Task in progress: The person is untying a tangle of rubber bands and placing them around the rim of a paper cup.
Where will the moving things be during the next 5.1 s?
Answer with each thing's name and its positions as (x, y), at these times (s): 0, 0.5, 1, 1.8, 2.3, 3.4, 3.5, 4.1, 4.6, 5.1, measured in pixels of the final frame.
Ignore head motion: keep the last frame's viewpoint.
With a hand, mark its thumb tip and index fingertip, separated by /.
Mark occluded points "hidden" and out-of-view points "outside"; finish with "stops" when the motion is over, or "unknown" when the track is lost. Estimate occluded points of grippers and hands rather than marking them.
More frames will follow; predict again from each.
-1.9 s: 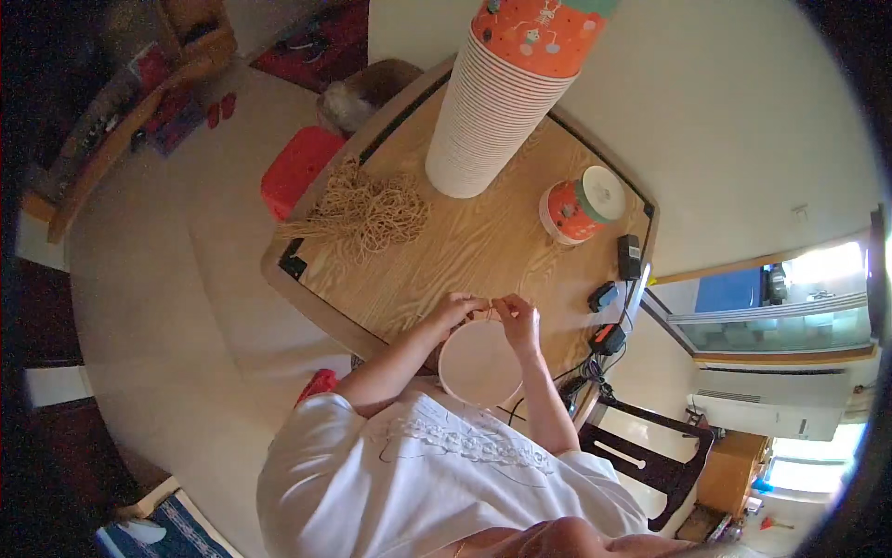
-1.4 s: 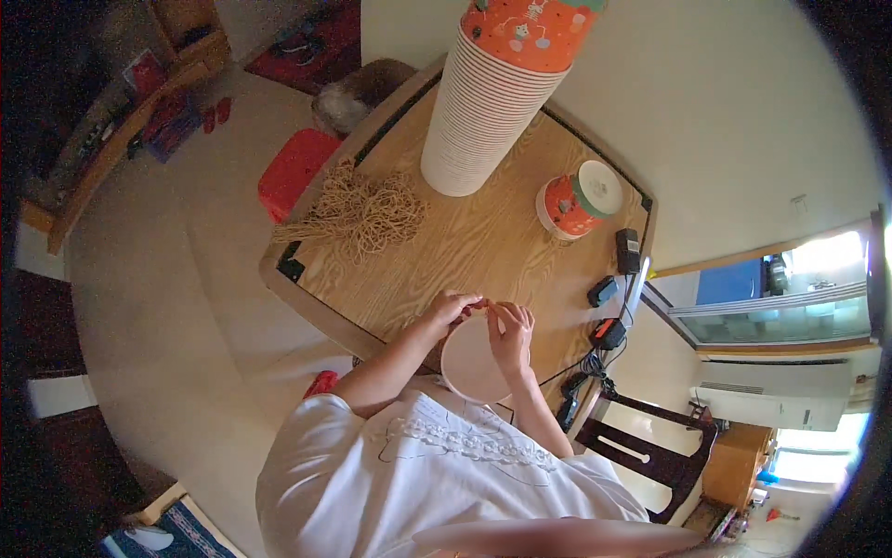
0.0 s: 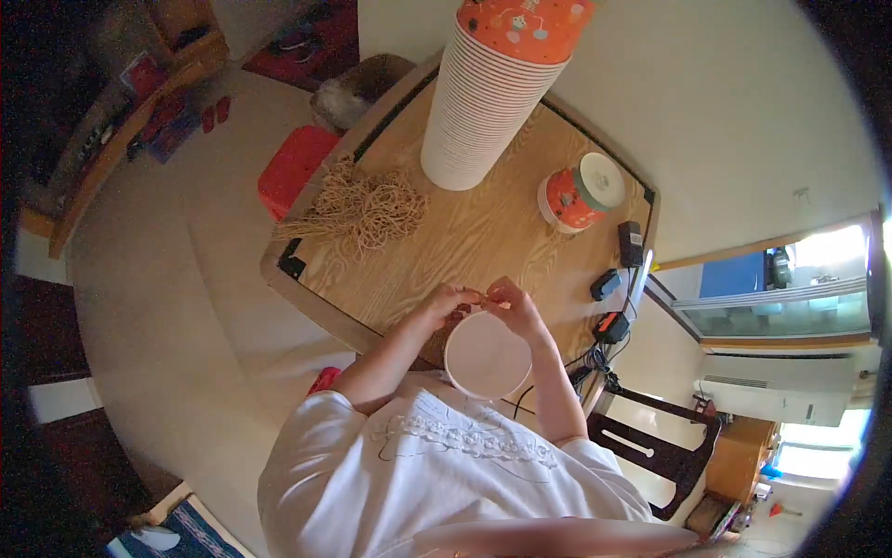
left hand: (478, 298)/(480, 301) (484, 294)/(486, 294) (477, 288)/(479, 290) (477, 294)/(477, 291) (478, 293)/(479, 290) (475, 287)/(473, 285) (482, 286)/(482, 283) (485, 284)/(484, 282) (474, 293)/(475, 291) (456, 276)/(457, 265)
right hand: (486, 304)/(491, 296) (487, 302)/(491, 293) (488, 298)/(489, 298) (486, 301)/(487, 300) (490, 298)/(490, 297) (491, 284)/(487, 290) (492, 286)/(489, 296) (489, 289)/(487, 296) (499, 298)/(496, 303) (494, 305)/(492, 312)

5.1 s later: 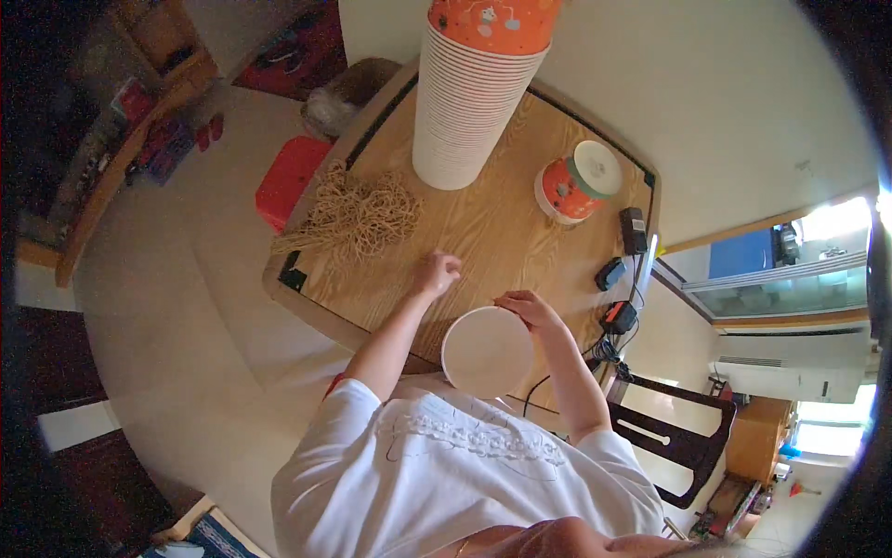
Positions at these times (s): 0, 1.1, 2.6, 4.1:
orange paper bucket with white inside: (488, 352) (483, 354) (473, 322) (456, 322)
piece of tan twine: hidden hidden (449, 308) (484, 323)
left hand: (457, 275)/(458, 264) (490, 302)/(489, 301) (445, 308)/(445, 310) (475, 322)/(473, 321)
right hand: (497, 302)/(495, 310) (494, 299)/(489, 308) (523, 301)/(528, 293) (499, 331)/(498, 325)

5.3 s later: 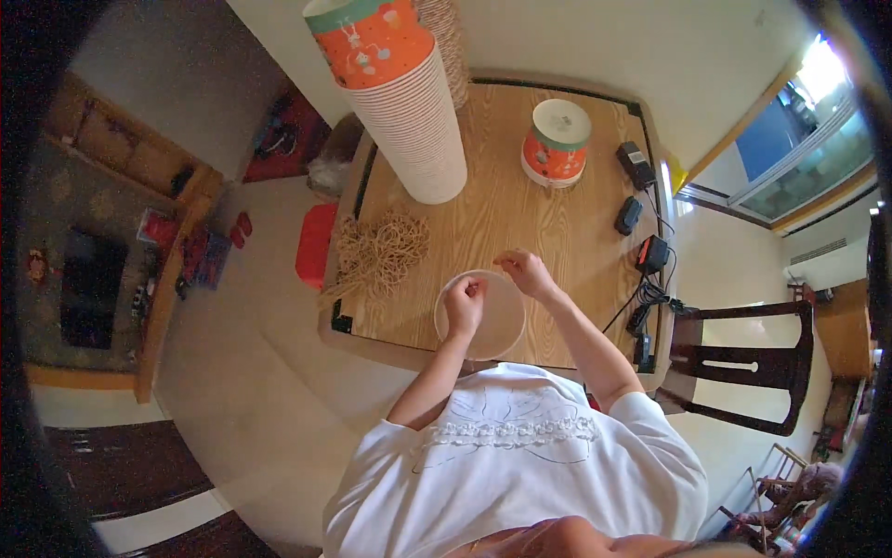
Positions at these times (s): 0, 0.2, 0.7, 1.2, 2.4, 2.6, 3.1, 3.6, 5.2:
orange paper bucket with white inside: (482, 315) (483, 316) (480, 317) (510, 322) (536, 330) (541, 331) (536, 330) stops
piece of tan twine: (491, 273) (490, 274) (490, 276) (494, 274) (511, 286) (516, 285) (510, 288) (504, 292) (502, 299)
left hand: (480, 284)/(479, 285) (482, 284)/(481, 285) (486, 282)/(483, 285) (490, 281)/(482, 280) (506, 288)/(507, 292) (509, 291)/(509, 296) (505, 294)/(505, 296) (502, 306)/(505, 302) (497, 300)/(501, 300)
right hand: (505, 264)/(500, 261) (502, 267)/(497, 264) (497, 278)/(493, 278) (502, 265)/(502, 263) (503, 279)/(517, 282) (512, 274)/(513, 278) (508, 281)/(507, 280) (508, 284)/(513, 282) (507, 295)/(507, 292)

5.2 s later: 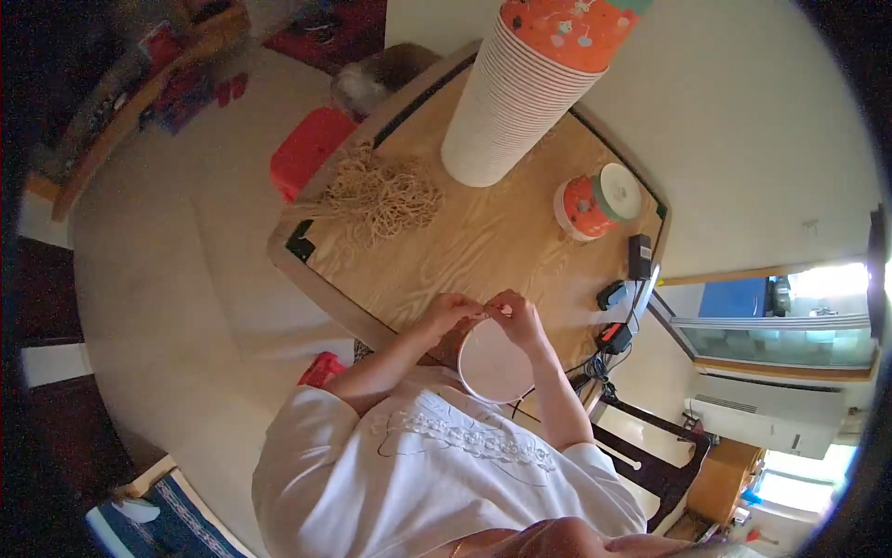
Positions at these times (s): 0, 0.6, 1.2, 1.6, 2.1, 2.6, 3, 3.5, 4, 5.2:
piece of tan twine: (484, 311) (484, 308) (478, 310) (484, 308) (478, 310) (481, 309) (479, 306) (476, 305) (474, 309) (500, 299)
left hand: (480, 310)/(480, 311) (478, 309)/(479, 310) (468, 309)/(470, 309) (479, 311)/(480, 308) (471, 312)/(472, 310) (477, 306)/(477, 305) (471, 308)/(474, 305) (470, 303)/(472, 306) (463, 299)/(465, 303) (487, 314)/(486, 310)
right hand: (491, 310)/(491, 307) (490, 308)/(492, 304) (486, 310)/(490, 294) (487, 309)/(490, 294) (487, 309)/(489, 303) (487, 308)/(489, 308) (485, 308)/(488, 305) (484, 308)/(485, 305) (485, 309)/(485, 307) (508, 290)/(507, 293)

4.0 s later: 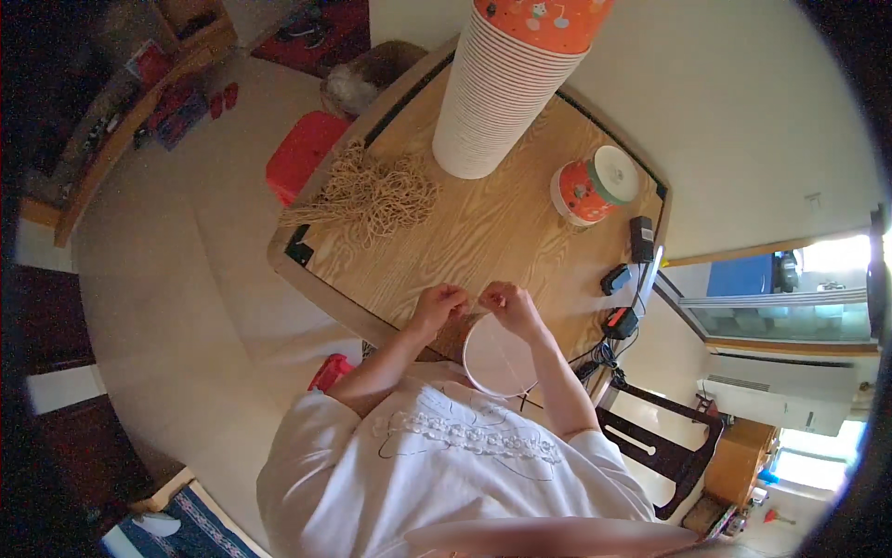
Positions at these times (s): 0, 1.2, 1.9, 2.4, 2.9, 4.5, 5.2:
orange paper bucket with white inside: (498, 353) (503, 346) (498, 353) (498, 351) (502, 352) (505, 356) (495, 329)
piece of tan twine: (475, 303) (501, 291) (497, 292) (507, 294) (497, 299) (501, 302) (518, 369)
left hand: (464, 293)/(466, 297) (489, 306)/(488, 302) (494, 292)/(494, 292) (484, 301)/(486, 303) (489, 297)/(491, 304) (497, 310)/(497, 314) (456, 321)/(458, 316)
right hand: (486, 302)/(486, 299) (508, 281)/(508, 284) (505, 290)/(505, 290) (520, 283)/(520, 284) (502, 291)/(502, 293) (506, 290)/(509, 289) (540, 313)/(539, 306)

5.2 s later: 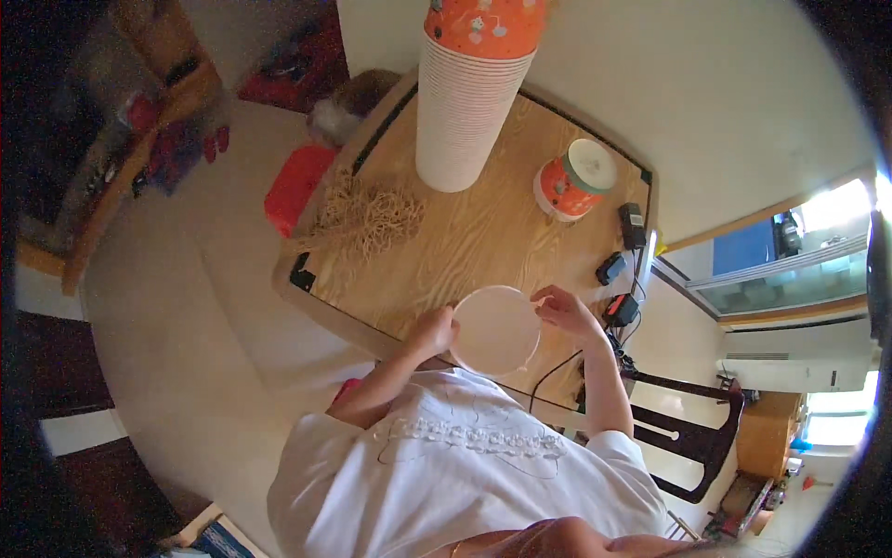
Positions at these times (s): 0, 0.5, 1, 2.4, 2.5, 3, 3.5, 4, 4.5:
orange paper bucket with white inside: (495, 329) (511, 295) (613, 177) (582, 180) (582, 180) (581, 180) (580, 178) (578, 180) (582, 172)
piece of tan twine: (521, 365) (520, 298) hidden hidden hidden hidden hidden hidden hidden
left hand: (456, 326)/(458, 322) (473, 309)/(492, 271) (496, 268)/(500, 243) (538, 218)/(549, 210) (539, 217)/(550, 208) (539, 217)/(550, 208) (552, 208)/(545, 205) (549, 215)/(543, 215) (463, 291)/(473, 277)
right hand: (536, 308)/(534, 302) (548, 280)/(551, 259) (662, 208)/(665, 190) (618, 206)/(612, 192) (620, 207)/(613, 193) (615, 207)/(611, 192) (605, 199)/(602, 191) (604, 201)/(601, 194) (604, 196)/(603, 185)

